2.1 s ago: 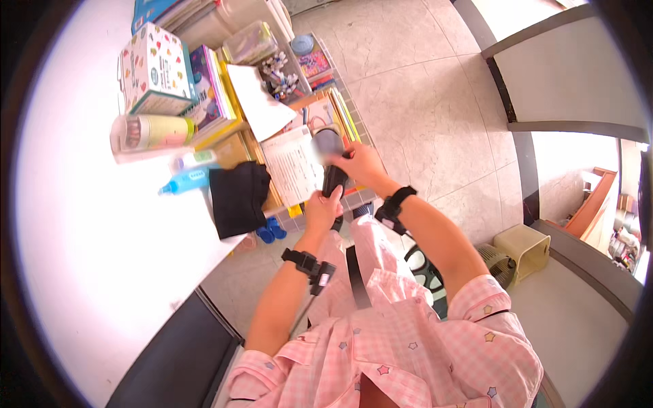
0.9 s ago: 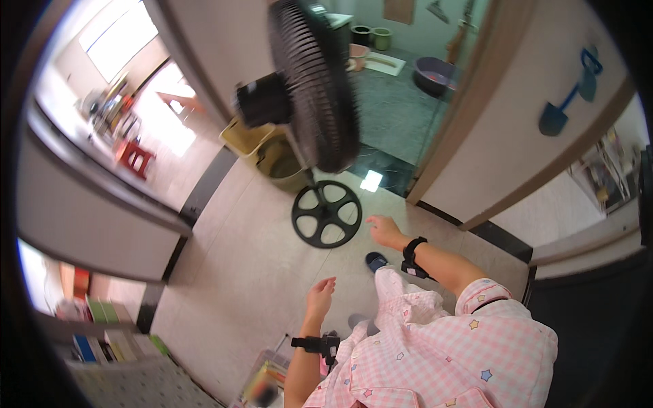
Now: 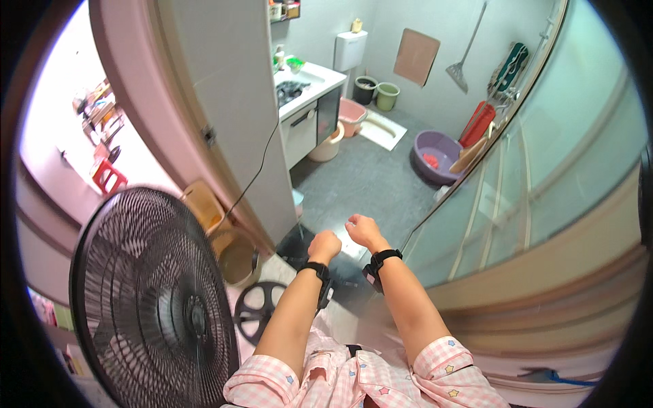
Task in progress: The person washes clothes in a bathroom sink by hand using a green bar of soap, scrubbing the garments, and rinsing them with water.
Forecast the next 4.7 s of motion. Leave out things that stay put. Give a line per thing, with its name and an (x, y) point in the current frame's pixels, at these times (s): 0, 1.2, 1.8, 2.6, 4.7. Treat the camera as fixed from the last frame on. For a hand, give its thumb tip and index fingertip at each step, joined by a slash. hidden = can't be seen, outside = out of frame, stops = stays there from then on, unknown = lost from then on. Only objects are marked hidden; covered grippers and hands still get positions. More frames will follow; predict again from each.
black and white plaid garment: hidden (288, 92) (286, 95) (287, 53) (291, 74)
left hand: (333, 238)/(333, 241) (285, 105)/(275, 106) (282, 114)/(275, 112) (267, 52)/(263, 53) (270, 89)/(265, 91)
right hand: (347, 224)/(352, 220) (329, 95)/(327, 94) (292, 104)/(288, 104) (290, 46)/(293, 49) (306, 59)/(305, 59)

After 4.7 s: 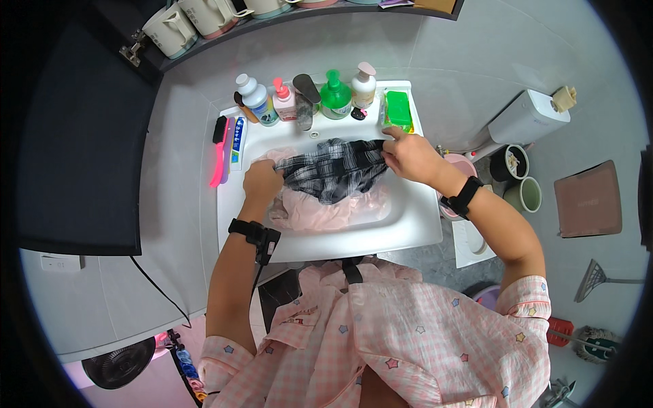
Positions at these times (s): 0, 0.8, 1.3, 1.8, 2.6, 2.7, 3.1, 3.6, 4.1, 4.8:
black and white plaid garment: (333, 169) (330, 169) (326, 155) (331, 147) (348, 169) (354, 178) (344, 133) (351, 172) (340, 174) (341, 170)
green soap bar in plastic wrapper: (398, 110) (398, 110) (398, 110) (398, 110) (398, 110) (398, 110) (398, 110) (399, 109) (397, 115) (444, 137)
left hand: (280, 175)/(274, 168) (285, 166)/(279, 161) (256, 135)/(252, 140) (251, 125)/(253, 122) (300, 202)/(294, 173) (307, 219)/(301, 199) (301, 115)/(318, 123) (326, 177)/(321, 174) (319, 178)/(306, 171) (358, 190)/(352, 181)
right hand: (385, 156)/(388, 151) (380, 150)/(378, 150) (395, 150)/(388, 143) (391, 147)/(405, 140) (398, 154)/(404, 130) (398, 167)/(404, 153) (362, 111)/(373, 100) (392, 113)/(412, 117) (385, 123)/(412, 116) (461, 134)/(437, 125)

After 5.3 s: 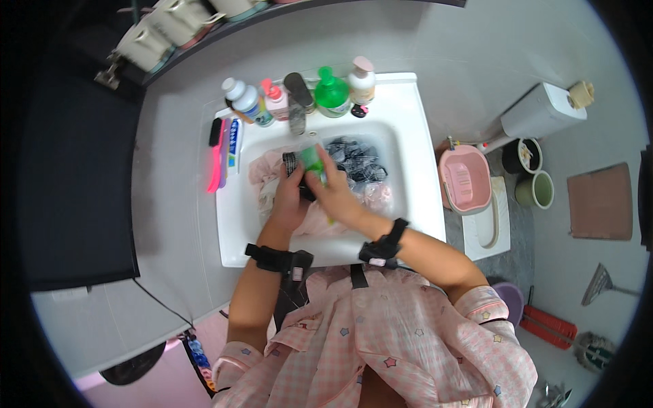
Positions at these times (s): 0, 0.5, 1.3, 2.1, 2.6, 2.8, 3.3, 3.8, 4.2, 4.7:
black and white plaid garment: (342, 165) (265, 203) (301, 187) (266, 196) (284, 196) (283, 197) (249, 202) (256, 216) (252, 224) (238, 210)
green soap bar in plastic wrapper: (312, 163) (279, 177) (265, 197) (282, 212) (256, 199) (252, 201) (288, 195) (249, 194) (250, 191) (291, 192)
left hand: (299, 163)/(302, 157) (246, 200)/(250, 188) (258, 197)/(265, 191) (229, 180)/(247, 181) (249, 202)/(261, 199) (243, 209)/(255, 203) (231, 196)/(243, 190) (237, 207)/(251, 199) (231, 214)/(246, 201) (224, 203)/(237, 191)
right hand: (316, 175)/(328, 147) (274, 190)/(282, 165) (265, 204)/(274, 183) (278, 188)/(275, 177) (260, 204)/(261, 182) (249, 212)/(253, 188) (276, 188)/(281, 177) (248, 202)/(253, 179) (244, 205)/(247, 183) (280, 200)/(279, 182)

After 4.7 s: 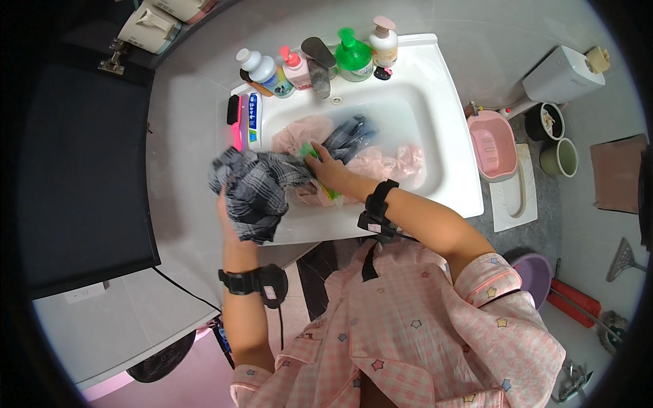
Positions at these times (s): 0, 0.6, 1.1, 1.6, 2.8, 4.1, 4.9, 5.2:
black and white plaid garment: (260, 186) (274, 194) (283, 196) (297, 174) (287, 173) (291, 161) (265, 167) (263, 154)
green soap bar in plastic wrapper: (314, 163) (286, 180) (305, 162) (323, 192) (321, 170) (315, 150) (286, 170) (339, 168)
left hand: (244, 179)/(257, 166) (261, 187)/(275, 177) (263, 184)/(279, 174) (280, 159)/(295, 154) (270, 155)/(290, 144) (283, 158)/(274, 150) (267, 158)/(271, 150) (262, 144)/(244, 146)
right hand: (303, 173)/(300, 154) (282, 178)/(281, 159) (305, 175)/(297, 157) (308, 163)/(290, 175) (314, 146)/(299, 149) (305, 138)/(307, 119) (293, 192)/(275, 158) (329, 155)/(332, 136)

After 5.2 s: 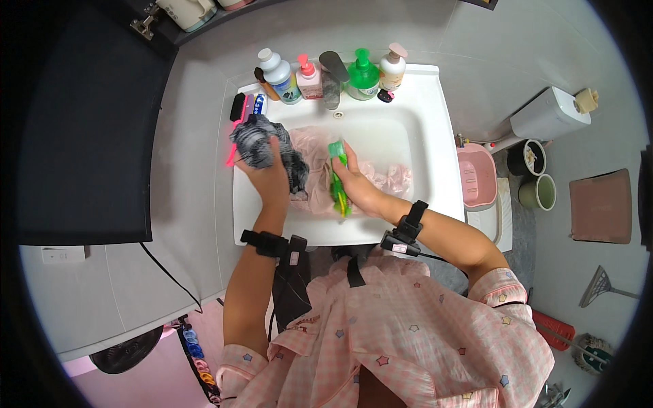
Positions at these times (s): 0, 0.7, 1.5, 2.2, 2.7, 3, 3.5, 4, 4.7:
black and white plaid garment: (269, 150) (305, 168) (286, 150) (302, 147) (316, 161) (314, 173) (325, 169) (324, 175) (294, 141)
green soap bar in plastic wrapper: (339, 175) (327, 179) (321, 165) (338, 150) (341, 152) (338, 150) (351, 137) (335, 132) (346, 163)
left hand: (272, 140)/(251, 140) (283, 147)/(305, 150) (268, 136)/(289, 132) (307, 158)/(282, 142) (309, 166)/(292, 135) (297, 160)/(301, 150) (286, 159)/(308, 149) (304, 169)/(325, 160) (293, 144)/(278, 130)
right hand: (332, 161)/(335, 145) (320, 152)/(308, 146) (317, 171)/(322, 137) (336, 129)/(339, 116) (330, 143)/(328, 129) (326, 157)/(323, 134) (346, 151)/(339, 133) (335, 156)/(329, 110) (340, 145)/(346, 128)

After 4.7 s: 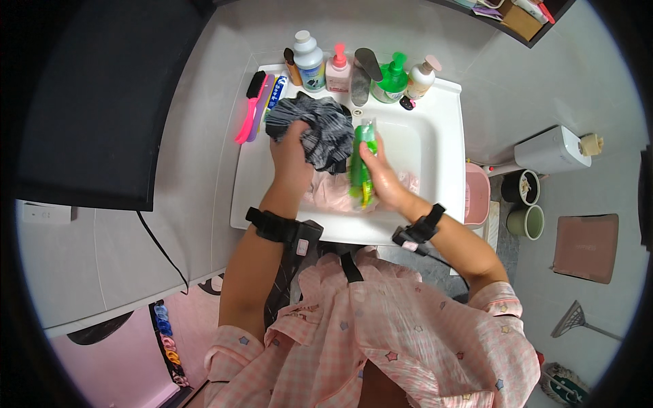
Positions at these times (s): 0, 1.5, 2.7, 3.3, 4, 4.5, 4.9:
black and white plaid garment: (315, 130) (314, 135) (320, 133) (332, 163) (391, 153) (388, 143) (393, 151)
green soap bar in plastic wrapper: (363, 161) (353, 149) (362, 122) (363, 141) (459, 143) (442, 117) (457, 114)
left hand: (314, 133)/(300, 116) (320, 122)/(319, 116) (329, 121)/(343, 120) (348, 169)/(344, 142) (389, 154)/(391, 144) (379, 140)/(383, 133) (387, 137)/(397, 133)
right hand: (363, 142)/(368, 127) (358, 125)/(336, 124) (348, 138)/(368, 109) (354, 153)/(354, 119) (452, 140)/(446, 134) (446, 121)/(459, 113) (427, 151)/(397, 159)

